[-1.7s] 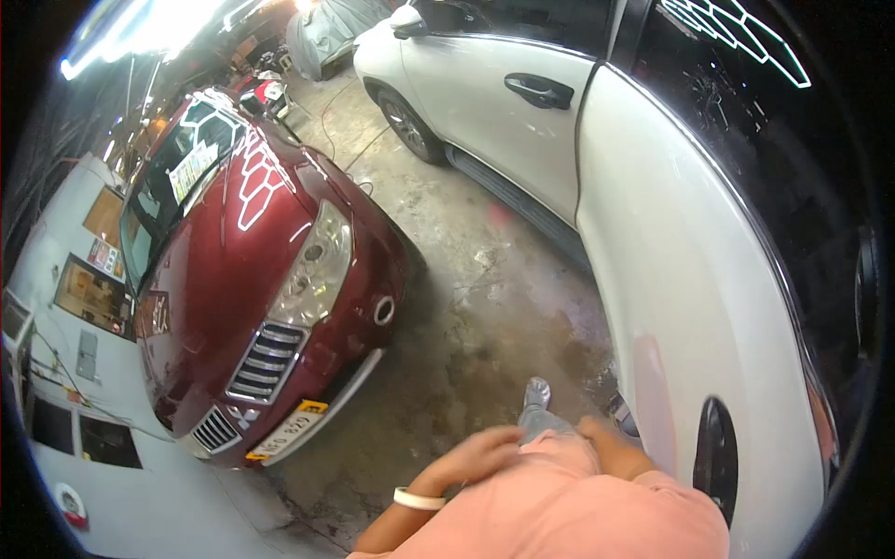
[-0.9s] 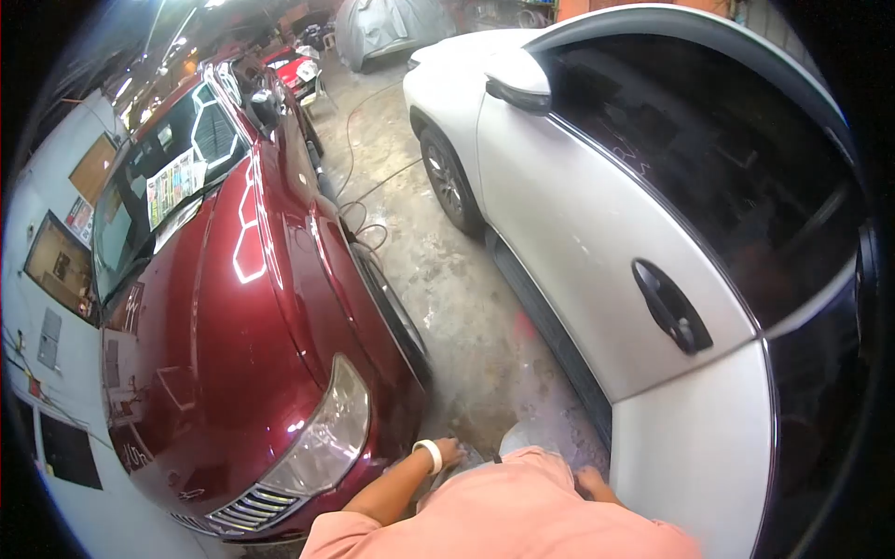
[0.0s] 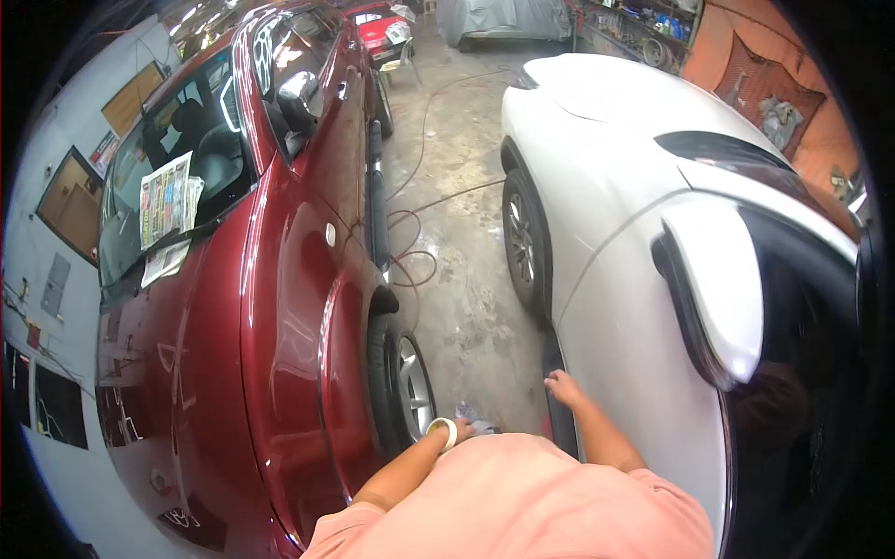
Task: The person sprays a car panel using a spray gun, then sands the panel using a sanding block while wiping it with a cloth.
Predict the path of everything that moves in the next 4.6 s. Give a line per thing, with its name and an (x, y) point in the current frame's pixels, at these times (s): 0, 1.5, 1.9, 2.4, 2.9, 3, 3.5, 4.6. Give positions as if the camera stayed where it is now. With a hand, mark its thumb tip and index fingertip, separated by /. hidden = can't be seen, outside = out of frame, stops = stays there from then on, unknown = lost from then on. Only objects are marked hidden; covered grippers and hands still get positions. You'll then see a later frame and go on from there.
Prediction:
left hand: (478, 428)/(474, 424) (413, 148)/(412, 154) (400, 136)/(401, 142) (434, 84)/(433, 88) (459, 79)/(457, 82) (469, 76)/(467, 80) (510, 65)/(511, 68) (594, 65)/(592, 66)
right hand: (545, 380)/(551, 374) (449, 84)/(451, 89) (453, 63)/(455, 69) (466, 130)/(471, 137) (512, 53)/(514, 54) (513, 16)/(512, 13) outside (629, 81)/(630, 83)

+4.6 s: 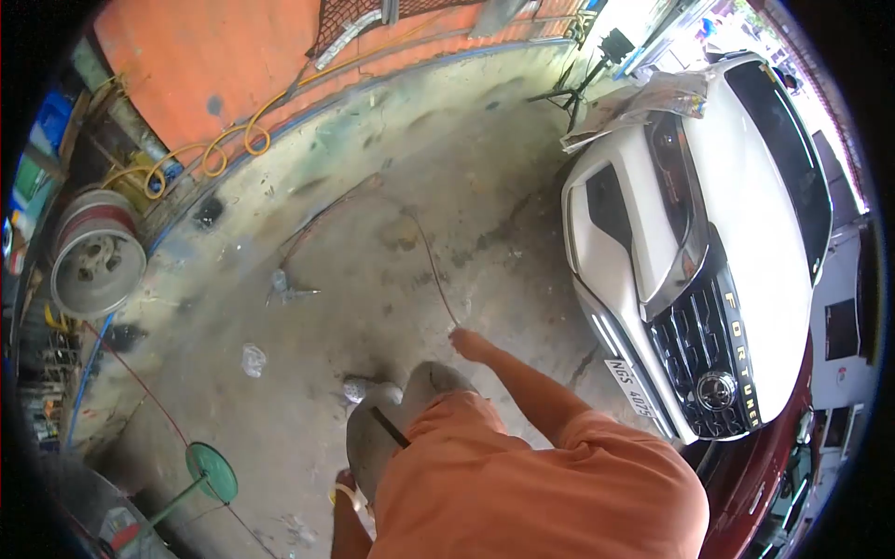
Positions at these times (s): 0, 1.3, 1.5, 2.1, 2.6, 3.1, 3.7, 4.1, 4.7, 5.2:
metal spray gun with grey cup: (284, 289) (284, 289) (289, 288) (288, 308) (277, 306) (354, 347) (523, 459) (587, 481) (677, 514) (735, 476)
dark red air hose: (431, 263) (431, 263) (431, 263) (357, 274) (416, 421) outside outside outside outside (725, 502)
left hand: (353, 470)/(356, 473) (295, 289)/(295, 298) (295, 287)/(297, 296) (291, 313)/(292, 314) (271, 303)/(276, 299) (369, 354)/(362, 349) (508, 455)/(505, 455) (581, 475)/(575, 471) (676, 512)/(676, 501) (731, 477)/(729, 474)
right hand: (454, 344)/(451, 340) (341, 280)/(342, 277) (312, 259)/(310, 253) (321, 274)/(323, 276) (446, 425)/(445, 426) unknown

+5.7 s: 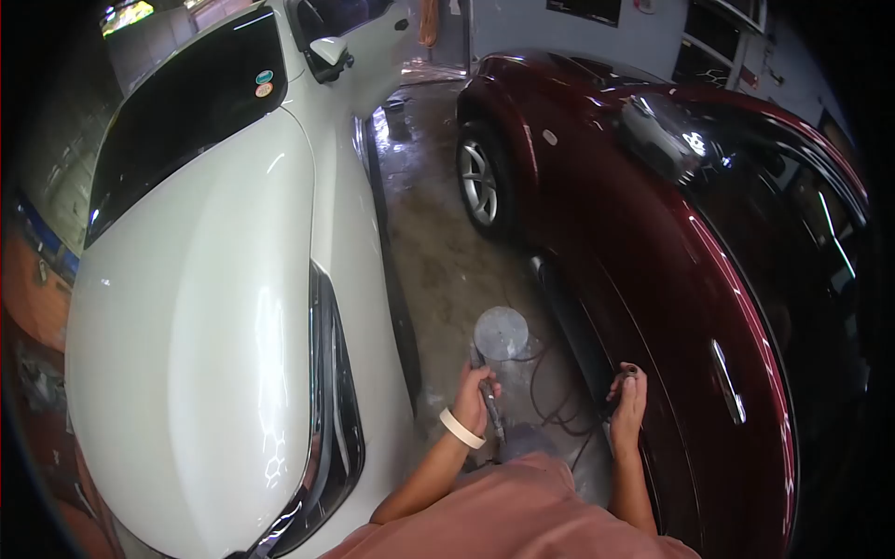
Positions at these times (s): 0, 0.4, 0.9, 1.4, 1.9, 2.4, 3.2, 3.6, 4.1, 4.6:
metal spray gun with grey cup: (487, 352) (445, 222) (411, 162) (381, 111) (377, 88) (395, 70) (422, 50) (419, 46) (398, 48) (389, 50)
dark red air hose: (587, 433) (530, 271) (479, 216) (384, 100) (386, 89) (423, 92) (455, 83) (446, 61) (439, 42) (412, 40)
left hand: (484, 370)/(484, 364) (446, 230)/(442, 231) (413, 163)/(411, 166) (381, 109)/(376, 115) (377, 87)/(377, 91) (394, 68)/(396, 71) (421, 50)/(422, 52) (419, 47)/(419, 48) (401, 48)/(400, 50) (390, 49)/(391, 51)
right hand: (631, 376)/(623, 364) (545, 238)/(540, 239) (463, 199)/(467, 202) (395, 86)/(392, 89) (412, 77)/(409, 78) (443, 83)/(442, 86) (465, 77)/(465, 80) (467, 76)/(469, 79) (437, 26)/(437, 28) (398, 34)/(397, 35)

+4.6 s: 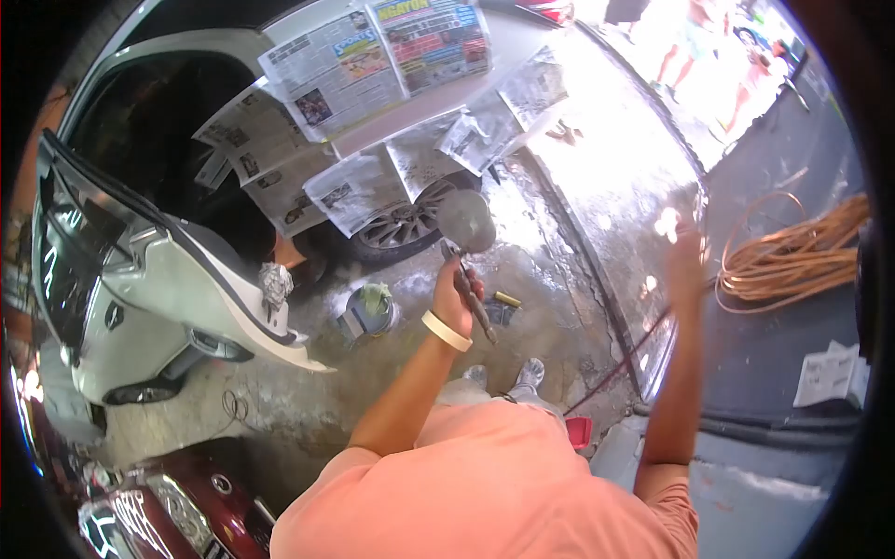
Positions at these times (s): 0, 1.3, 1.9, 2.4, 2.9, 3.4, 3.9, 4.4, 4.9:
metal spray gun with grey cup: (457, 249) (499, 285) (534, 265) (589, 256) (526, 153) (496, 108) (527, 86) (535, 82) (529, 97)
dark red air hose: (626, 358) (598, 369) (597, 331) (581, 338) (508, 242) (486, 193) (524, 183) (548, 168) (522, 179)
left hand: (452, 261)/(460, 265) (489, 299)/(509, 292) (534, 276)/(543, 279) (588, 271)/(568, 255) (511, 212)/(516, 212) (490, 166)/(492, 160) (527, 147)/(526, 146) (530, 122)/(538, 132) (520, 141)/(520, 142)
right hand: (677, 245)/(674, 236) (572, 325)/(569, 343) (585, 327)/(586, 318) (567, 287)/(567, 267) (510, 166)/(503, 167) (474, 114)/(479, 124) (515, 89)/(513, 97) (526, 85)/(521, 98) (518, 97)/(516, 104)

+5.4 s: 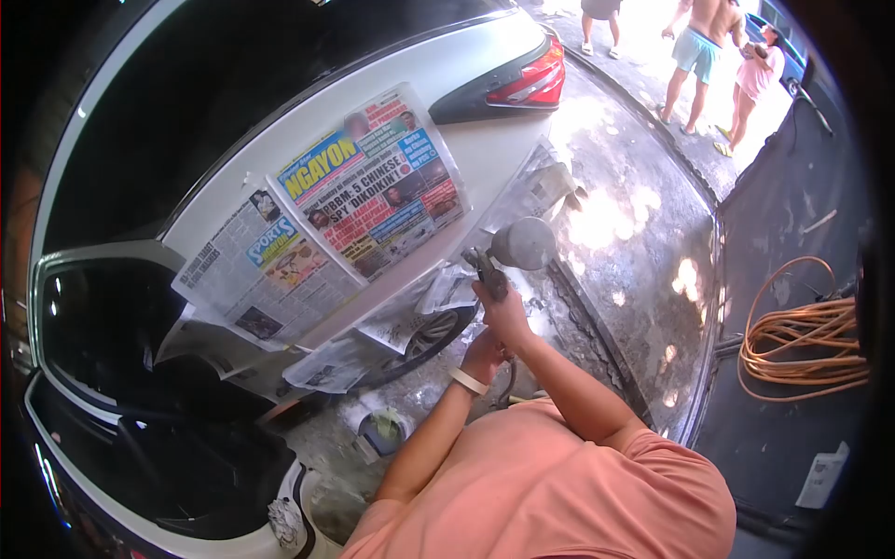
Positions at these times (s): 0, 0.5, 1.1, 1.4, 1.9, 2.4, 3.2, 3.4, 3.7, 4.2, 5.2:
metal spray gun with grey cup: (496, 263) (503, 258) (512, 256) (524, 252) (520, 249) (519, 250) (448, 283) (422, 298) (385, 322) (338, 353) (333, 365)
dark red air hose: (510, 380) (525, 370) (538, 372) (539, 369) (543, 369) (529, 367) (496, 382) (479, 392) (447, 408) (411, 428) (407, 434)
left hand: (498, 329)/(507, 324) (513, 322)/(516, 315) (523, 324)/(525, 315) (525, 319)/(530, 313) (528, 318)/(532, 311) (521, 313)/(523, 310) (470, 338)/(480, 329) (452, 352)/(461, 341) (420, 373)/(429, 362) (378, 397)/(387, 384) (373, 403)/(382, 389)
right hand: (476, 285)/(486, 277) (487, 282)/(497, 273) (498, 279)/(504, 271) (506, 273)/(515, 265) (505, 273)/(513, 263) (499, 272)/(510, 262) (436, 312)/(447, 295) (413, 329)/(425, 312) (378, 352)/(391, 337) (334, 384)/(342, 365) (331, 392)/(338, 373)

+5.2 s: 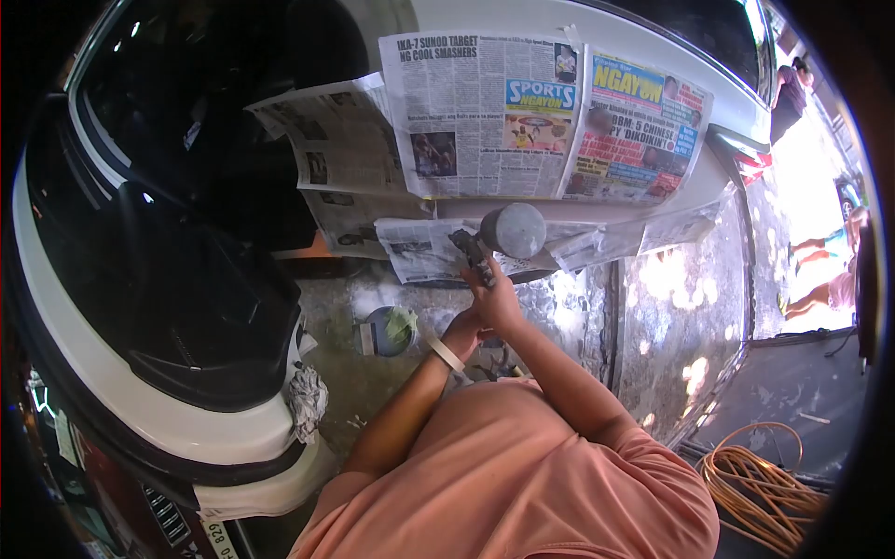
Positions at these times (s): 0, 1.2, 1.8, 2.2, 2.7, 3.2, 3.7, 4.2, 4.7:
metal spray gun with grey cup: (484, 247) (587, 257) (634, 260) (646, 262) (659, 261) (664, 260) (678, 260) (676, 257) (637, 251)
dark red air hose: (503, 358) (570, 359) (609, 359) (618, 360) (629, 363) (627, 360) (628, 353) (626, 348) (609, 350)
left hand: (491, 309)/(499, 299) (570, 318)/(574, 314) (617, 315)/(617, 311) (628, 314)/(626, 311) (643, 310)/(641, 308) (641, 310)/(638, 306) (645, 306)/(647, 302) (638, 303)/(643, 300) (616, 305)/(617, 300)
right hand: (466, 273)/(479, 258) (569, 276)/(578, 268) (619, 274)/(624, 270) (630, 276)/(633, 269) (646, 274)/(652, 267) (650, 272)/(657, 265) (665, 268)/(670, 262) (660, 265)/(666, 260) (621, 267)/(627, 260)

